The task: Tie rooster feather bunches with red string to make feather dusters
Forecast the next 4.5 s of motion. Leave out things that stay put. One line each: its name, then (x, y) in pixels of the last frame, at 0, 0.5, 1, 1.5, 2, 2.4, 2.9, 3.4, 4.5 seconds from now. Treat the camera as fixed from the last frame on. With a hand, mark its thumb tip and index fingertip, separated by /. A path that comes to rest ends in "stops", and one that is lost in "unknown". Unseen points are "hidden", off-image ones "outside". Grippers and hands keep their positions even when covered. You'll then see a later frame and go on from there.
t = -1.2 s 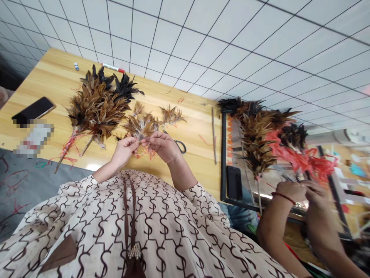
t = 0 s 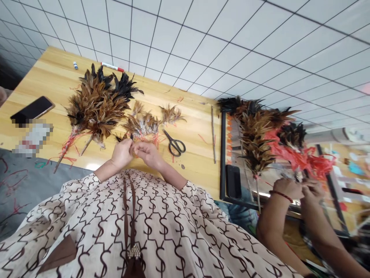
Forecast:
small brown feather bunch: (131, 141) (137, 139) (146, 140) (138, 147) (140, 141) (136, 142) stops
right hand: (134, 152)/(138, 155) (130, 153)/(135, 156) (135, 148)/(140, 150) (139, 149)/(140, 151) (132, 149)/(135, 154) (135, 149)/(137, 153) (137, 148)/(137, 148) (134, 152)/(130, 153) (135, 149)/(138, 151)

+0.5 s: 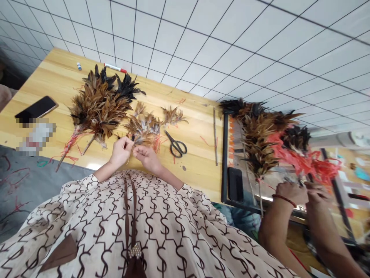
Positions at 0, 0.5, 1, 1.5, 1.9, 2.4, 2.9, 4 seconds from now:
small brown feather bunch: (138, 140) (147, 141) (139, 147) (141, 142) (137, 143) stops
piece of red string: (133, 146) (138, 144) (139, 151) (135, 149) (136, 150) (137, 149) hidden (136, 150)
left hand: (132, 143)/(131, 147) (138, 145)/(134, 149) (136, 154)/(133, 156) (136, 147)/(132, 149) (137, 148)/(133, 147) (138, 150)/(136, 149) (138, 151)/(136, 148) (135, 149)/(137, 150)
right hand: (131, 153)/(135, 156) (136, 148)/(141, 150) (140, 150)/(141, 152) (133, 149)/(136, 155) (136, 149)/(138, 154) (138, 149)/(138, 148) (135, 152)/(131, 153) (136, 149)/(139, 151)

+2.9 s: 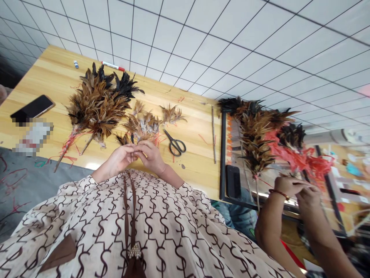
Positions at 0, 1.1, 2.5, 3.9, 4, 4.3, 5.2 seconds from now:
left hand: (138, 150)/(135, 147) (135, 148)/(137, 149) (134, 153)/(134, 154) (129, 148)/(131, 151) (130, 148)/(131, 151) (130, 147)/(130, 150) (131, 146)/(128, 150)
right hand: (135, 151)/(131, 152) (136, 148)/(139, 150) (129, 149)/(136, 151) (134, 148)/(130, 149) (134, 147)/(130, 149) (133, 148)/(132, 150) (136, 152)/(136, 154)

